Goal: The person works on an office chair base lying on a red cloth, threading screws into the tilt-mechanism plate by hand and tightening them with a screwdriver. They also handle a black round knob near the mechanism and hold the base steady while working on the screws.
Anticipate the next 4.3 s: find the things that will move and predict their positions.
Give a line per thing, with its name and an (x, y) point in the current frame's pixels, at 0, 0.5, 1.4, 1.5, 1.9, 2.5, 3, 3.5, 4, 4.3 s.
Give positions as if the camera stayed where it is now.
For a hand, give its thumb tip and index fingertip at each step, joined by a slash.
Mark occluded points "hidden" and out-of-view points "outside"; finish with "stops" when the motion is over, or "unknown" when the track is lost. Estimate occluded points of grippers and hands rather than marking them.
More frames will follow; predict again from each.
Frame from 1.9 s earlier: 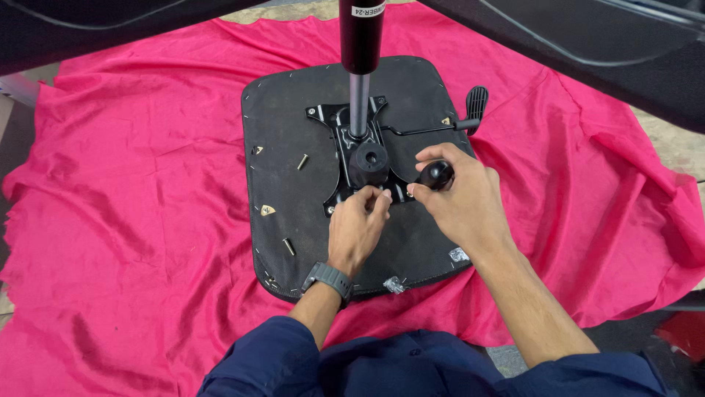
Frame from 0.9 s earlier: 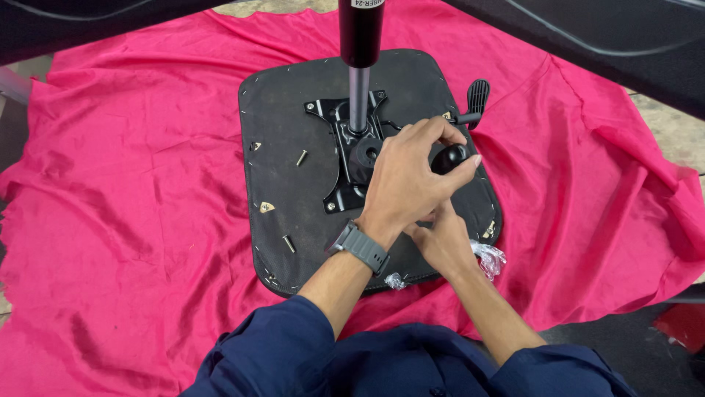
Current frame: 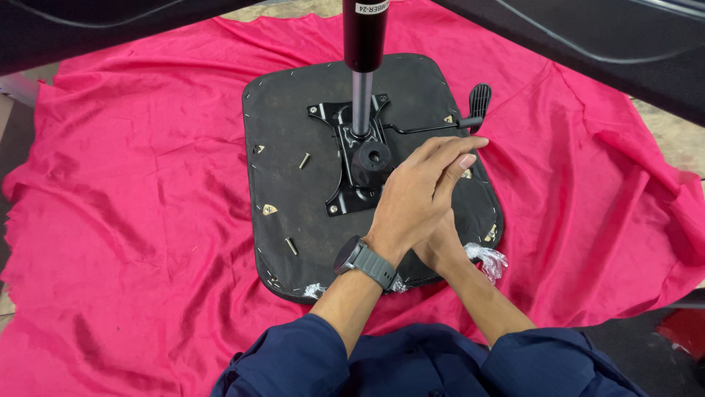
screwdriver with black rounded handle: (446, 155) (449, 151) (451, 154) (455, 157) (458, 145) (462, 177) (437, 175) (437, 168) (439, 157) (442, 172)
left hand: (470, 159)/(483, 138) (471, 152)/(472, 131) (490, 147)/(475, 148) (494, 153)/(473, 156) (462, 138)/(472, 130) (500, 188)/(472, 167) (477, 173)/(459, 168) (471, 159)/(452, 149) (477, 156)/(460, 147) (499, 163)/(456, 157)
right hand: (402, 217)/(406, 192) (408, 222)/(414, 188) (406, 215)/(412, 185) (406, 217)/(414, 189) (407, 220)/(412, 190) (406, 220)/(405, 203) (403, 214)/(403, 194) (398, 225)/(398, 203) (393, 207)/(395, 184) (390, 217)/(388, 189)

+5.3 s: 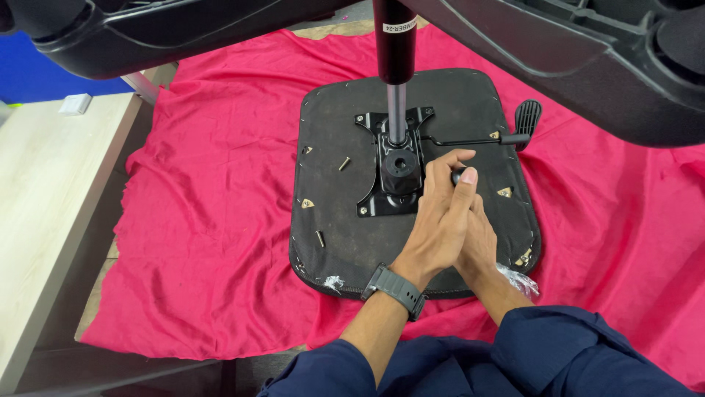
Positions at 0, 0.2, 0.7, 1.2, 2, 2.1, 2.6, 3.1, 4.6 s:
screwdriver with black rounded handle: (458, 176) (475, 182) (458, 164) (460, 180) (449, 163) (453, 167) (435, 156) (426, 157) (436, 158)
left hand: (470, 172)/(468, 152) (498, 182)/(491, 170) (489, 159)/(477, 159) (496, 174)/(480, 178) (465, 170)/(460, 162) (477, 172)/(468, 160) (456, 164)/(454, 135) (436, 159)/(442, 145) (463, 166)/(445, 149)
right hand: (434, 219)/(447, 192) (434, 220)/(443, 204) (440, 222)/(446, 211) (442, 220)/(450, 195) (437, 223)/(447, 200) (436, 223)/(447, 203) (438, 222)/(442, 198) stops

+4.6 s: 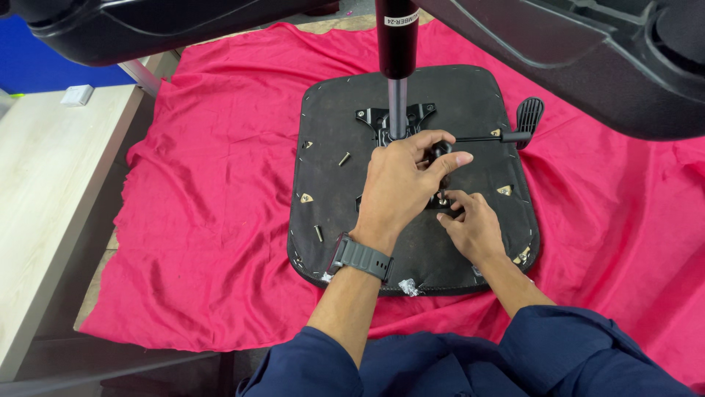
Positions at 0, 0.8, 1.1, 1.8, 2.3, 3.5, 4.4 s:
screwdriver with black rounded handle: (439, 151) (432, 156) (428, 158) (416, 155) (421, 174) (437, 185) (431, 173)
left hand: (467, 159)/(449, 142) (438, 152)/(449, 139) (457, 162)/(439, 153) (419, 150)/(432, 138) (452, 167)/(421, 172) (469, 178)/(444, 179) (451, 166)/(451, 167)
right hand: (441, 218)/(444, 196) (441, 218)/(444, 196) (441, 216)/(444, 196) (442, 216)/(445, 194) (441, 217)/(444, 195) (441, 215)/(453, 209) (442, 217)/(447, 197)

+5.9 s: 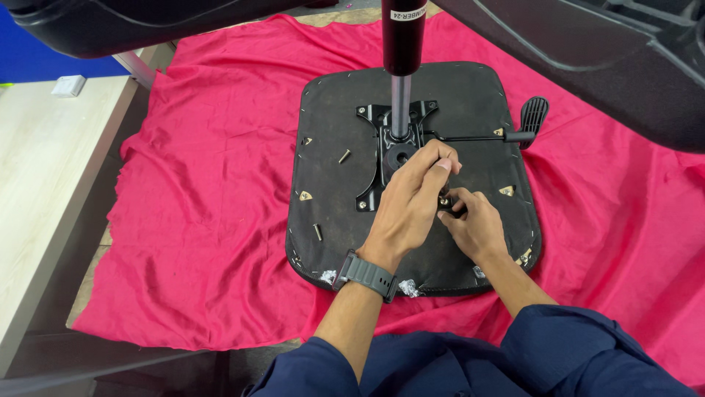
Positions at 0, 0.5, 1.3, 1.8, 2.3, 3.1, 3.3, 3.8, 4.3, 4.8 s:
screwdriver with black rounded handle: (443, 169) (438, 165) (434, 181) (426, 180) (430, 187) (446, 186) (452, 185) (441, 172) (440, 165) (427, 165)
left hand: (443, 161)/(451, 172) (464, 164)/(452, 160) (475, 185)/(427, 182) (456, 169)/(439, 175) (463, 174)/(444, 177) (485, 182)/(459, 178) (492, 179)/(466, 175) (478, 164)/(462, 167) (464, 150)/(461, 149) (439, 151)/(450, 158)

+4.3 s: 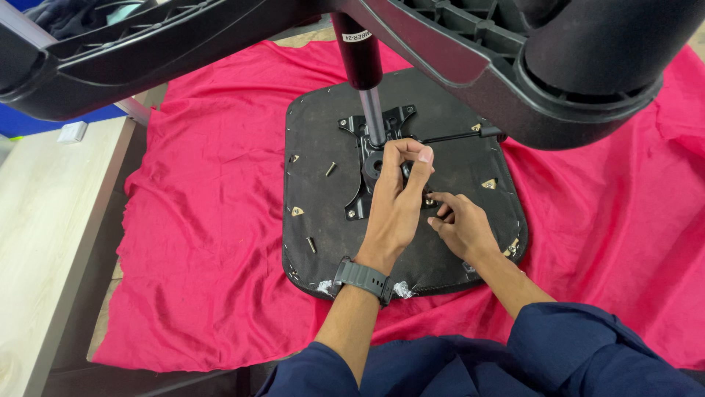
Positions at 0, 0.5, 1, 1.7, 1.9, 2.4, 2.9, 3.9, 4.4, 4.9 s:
screwdriver with black rounded handle: (408, 170) (397, 171) (394, 169) (399, 171) (400, 172) (412, 176) (419, 183) (420, 187) stops
left hand: (427, 154)/(427, 153) (405, 157)/(418, 163) (405, 160)/(413, 163) (406, 163)/(421, 148) (407, 169)/(419, 159) (432, 183)/(425, 167) (445, 190)/(433, 175) (447, 198)/(435, 180) stops
right hand: (431, 224)/(429, 199) (433, 222)/(433, 200) (433, 220)/(433, 198) (433, 221)/(433, 198) (434, 220)/(433, 197) (434, 222)/(436, 201) (438, 220)/(445, 215) stops

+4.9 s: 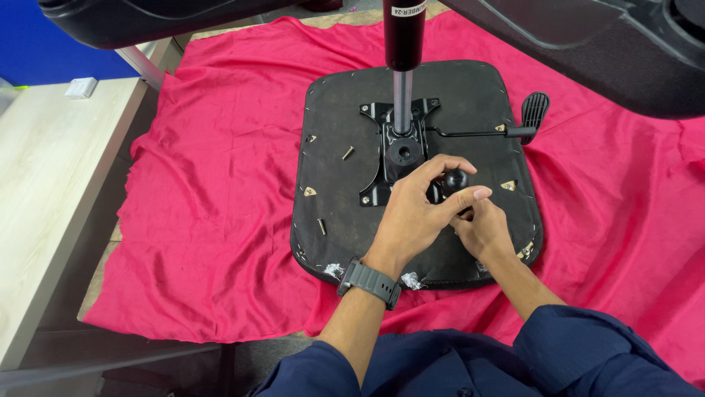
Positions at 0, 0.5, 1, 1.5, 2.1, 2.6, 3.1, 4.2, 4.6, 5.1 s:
screwdriver with black rounded handle: (456, 180) (455, 182) (438, 167) (445, 169) (459, 161) (459, 165) (461, 169) (467, 171) stops
left hand: (485, 193)/(469, 173) (484, 196)/(469, 175) (468, 180)/(454, 157) (454, 191)/(447, 146) (419, 242)/(401, 263) stops
right hand: (450, 216)/(460, 209) (453, 218)/(465, 210) (481, 173)/(474, 138) (433, 181)/(448, 145) (440, 178)/(448, 142) (441, 179)/(447, 147) (444, 186)/(450, 151) (450, 186)/(454, 155) stops

